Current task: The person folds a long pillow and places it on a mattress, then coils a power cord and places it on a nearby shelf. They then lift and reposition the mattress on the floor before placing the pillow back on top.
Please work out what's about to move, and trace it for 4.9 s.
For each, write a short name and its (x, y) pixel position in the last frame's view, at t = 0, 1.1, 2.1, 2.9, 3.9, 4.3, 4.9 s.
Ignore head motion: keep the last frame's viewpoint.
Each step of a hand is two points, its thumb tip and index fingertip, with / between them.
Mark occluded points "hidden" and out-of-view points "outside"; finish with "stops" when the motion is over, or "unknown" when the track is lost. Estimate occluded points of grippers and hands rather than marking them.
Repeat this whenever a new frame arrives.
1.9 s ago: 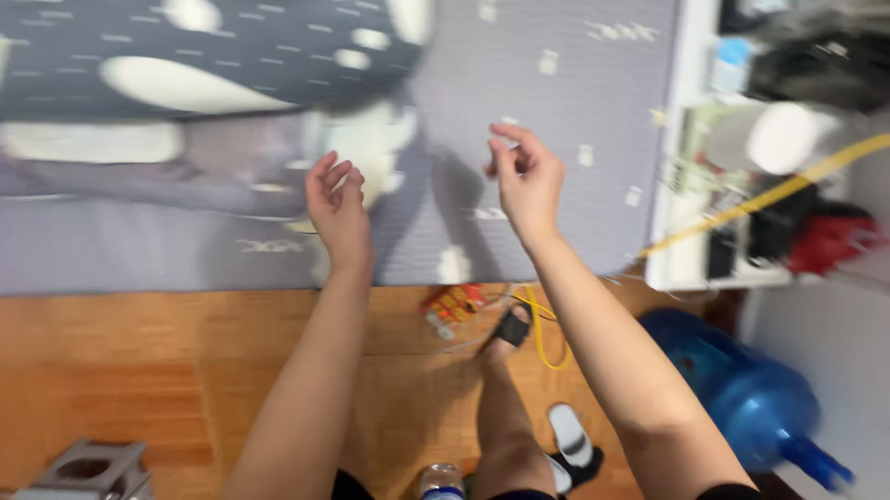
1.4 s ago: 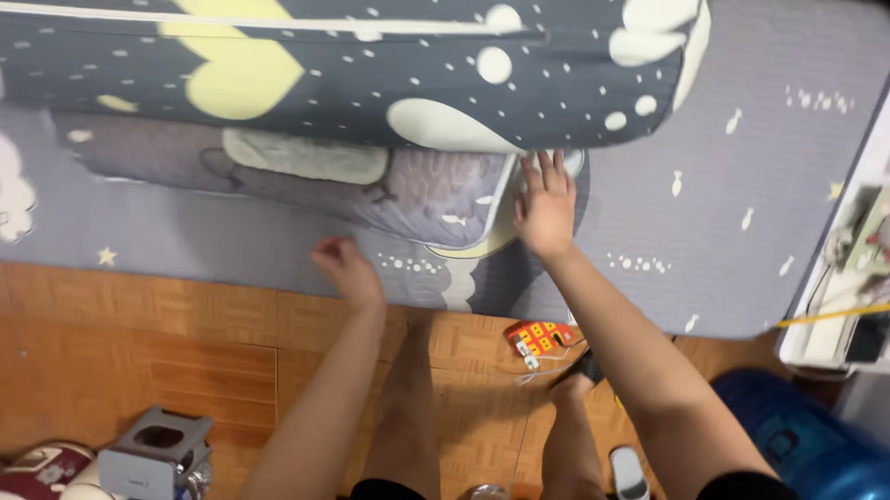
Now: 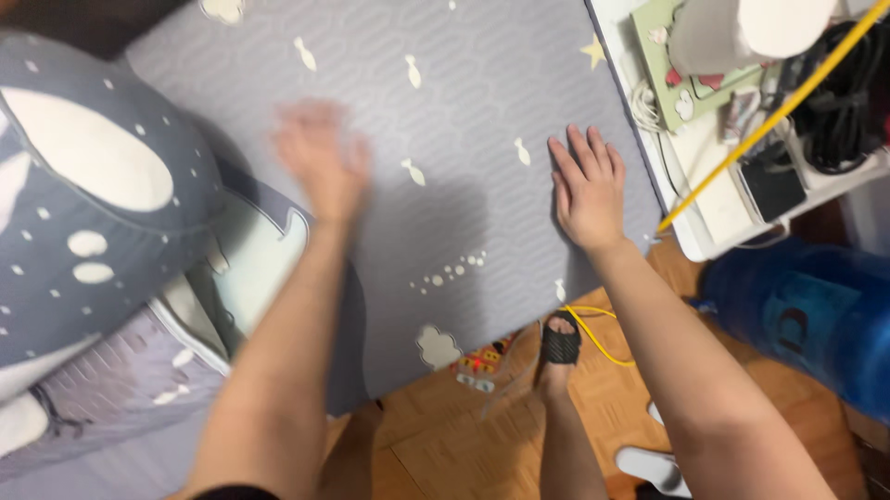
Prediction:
dark heart-patterned bolster pillow: (83, 194) (83, 194) (83, 194) (83, 194) outside outside outside
flat purple quilted pillow: (90, 396) (90, 396) (90, 396) (90, 396) outside outside outside
left hand: (360, 143)/(337, 108) outside unknown
right hand: (559, 175)/(552, 144) (560, 165)/(562, 145) (558, 147)/(550, 115) outside outside outside outside

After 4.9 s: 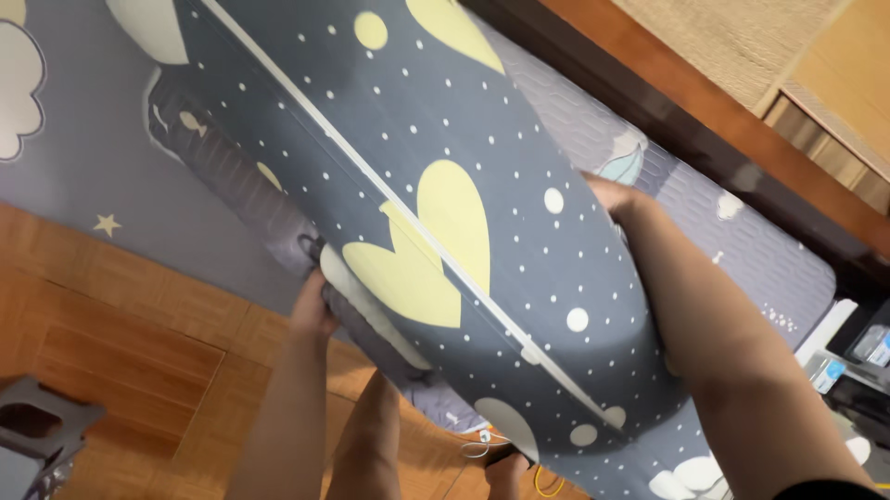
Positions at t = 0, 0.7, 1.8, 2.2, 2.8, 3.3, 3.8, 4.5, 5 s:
dark heart-patterned bolster pillow: (424, 236) (669, 353) outside hidden hidden hidden hidden hidden hidden
flat purple quilted pillow: (313, 257) (565, 347) (791, 429) (791, 429) (791, 429) (791, 429) (791, 429) (791, 429) hidden
left hand: (331, 262)/(351, 252) (556, 350)/(554, 331) (463, 292)/(453, 277) (321, 312)/(302, 264) (343, 305)/(338, 256) (345, 289)/(346, 244) (284, 253)/(246, 162) (310, 138)/(278, 44) (298, 136)/(272, 35)
right hand: (549, 194)/(539, 182) (785, 406)/(762, 383) (866, 344)/outside (642, 226)/(689, 200) (564, 188)/(590, 165) (381, 335)/(371, 306) (510, 156)/(560, 101) (517, 167)/(549, 122) (514, 182)/(547, 136)

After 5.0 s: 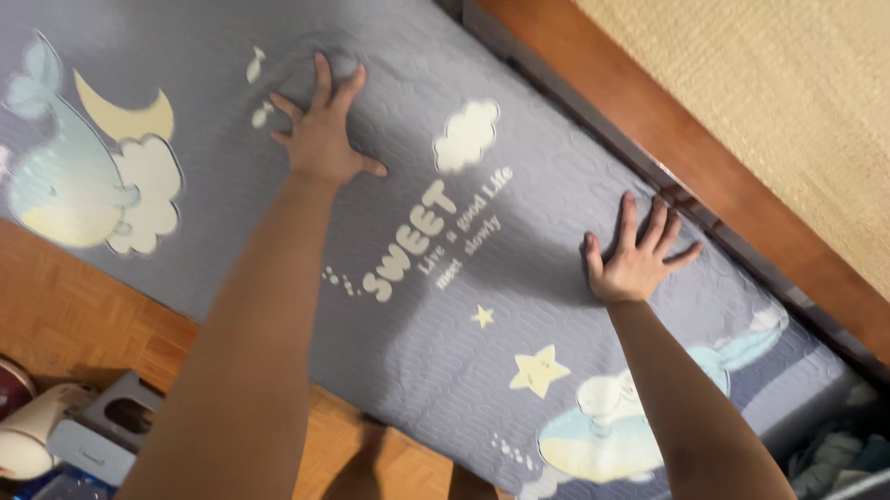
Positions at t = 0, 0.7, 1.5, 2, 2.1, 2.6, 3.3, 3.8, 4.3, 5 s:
gray whale-print mattress cover: (466, 278) (466, 278) (466, 278) (466, 278) (466, 278) (466, 278) (273, 345) (252, 404) (243, 382) (181, 297)
left hand: (378, 177)/(360, 67) (372, 167)/(385, 104) (164, 110)/(138, 12) (153, 99)/outside (158, 113)/(146, 18) (198, 115)/(231, 79) (143, 150)/(190, 76) (200, 170)/(222, 167) (206, 136)/(216, 143) (140, 37)/(167, 42)
right hand: (586, 236)/(627, 196) (398, 178)/(444, 118) (360, 188)/(398, 104) (342, 200)/(382, 139) (336, 205)/(370, 155) (249, 279)/(342, 269) (200, 342)/(292, 337) (125, 153)/(198, 160) (110, 81)/(169, 112) (15, 347)/(18, 377)

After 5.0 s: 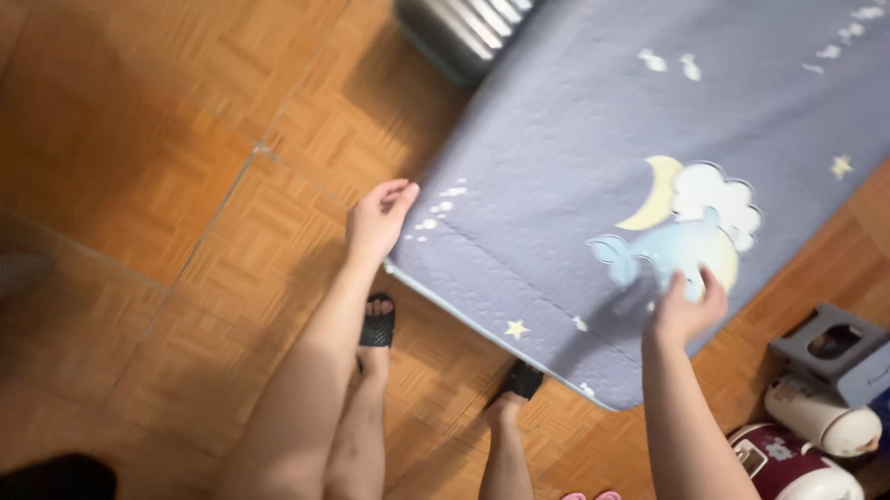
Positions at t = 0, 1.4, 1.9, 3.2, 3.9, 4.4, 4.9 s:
gray whale-print mattress cover: (654, 167) (610, 126) (595, 94) outside outside outside outside
left hand: (412, 201)/(401, 192) (449, 63)/(436, 56) (504, 5)/outside outside outside outside outside
right hand: (677, 277)/(698, 275) (678, 242)/(686, 245) (661, 204)/(695, 190) outside outside outside outside

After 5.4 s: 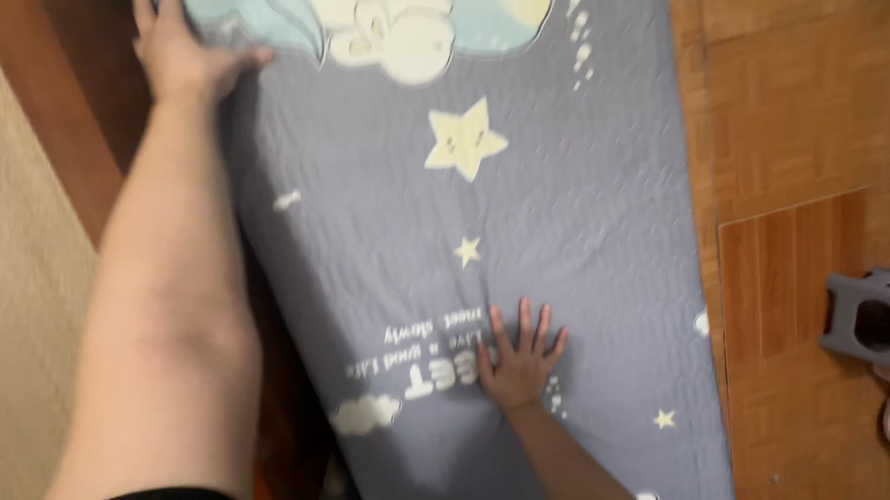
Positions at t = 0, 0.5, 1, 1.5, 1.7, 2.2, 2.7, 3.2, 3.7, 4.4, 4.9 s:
gray whale-print mattress cover: (480, 257) (517, 409) (517, 409) (517, 409) (502, 421) (514, 438) (504, 498) (441, 305) stops
left hand: (268, 65)/outside (397, 428)/(323, 389) (383, 470)/(324, 466) outside outside outside outside outside unknown
right hand: (483, 346)/(496, 311) (462, 379)/(481, 342) (476, 479)/(487, 446) outside outside outside outside outside unknown

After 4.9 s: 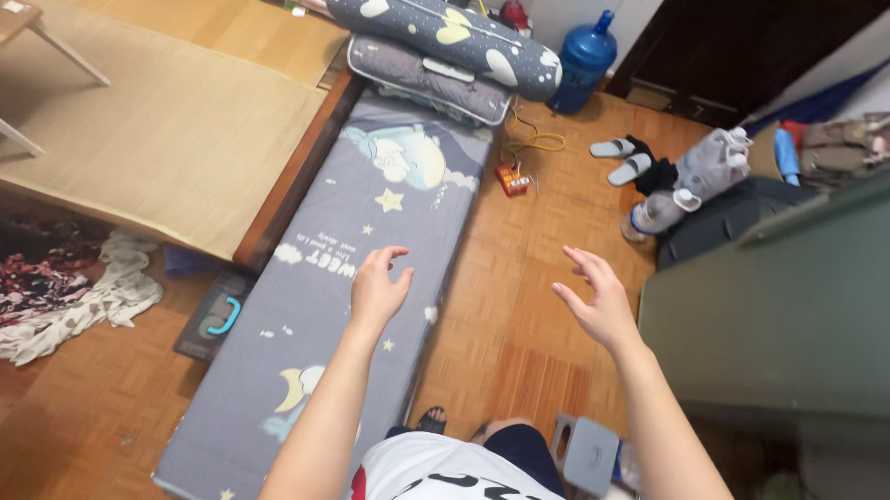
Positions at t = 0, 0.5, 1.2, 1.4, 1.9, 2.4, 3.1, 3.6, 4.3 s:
dark heart-patterned bolster pillow: (445, 33) (445, 33) (445, 33) (445, 33) (454, 51) (454, 85) (461, 76) (458, 75) (402, 126)
flat purple quilted pillow: (427, 79) (427, 79) (427, 79) (427, 79) (427, 79) (436, 88) (436, 81) (435, 87) (388, 132)
left hand: (409, 270)/(403, 251) (496, 133)/(482, 118) (484, 41)/(456, 46) (472, 39)/(444, 58) (448, 75)/(435, 103) (437, 91)/(425, 116) (436, 82)/(432, 95) (438, 91)/(432, 100) (386, 133)/(380, 146)
right hand: (555, 286)/(567, 247) (608, 111)/(611, 79) outside outside (488, 14)/(486, 13) (469, 45)/(462, 52) (462, 49)/(456, 56) (461, 49)/(456, 57) (424, 95)/(420, 104)

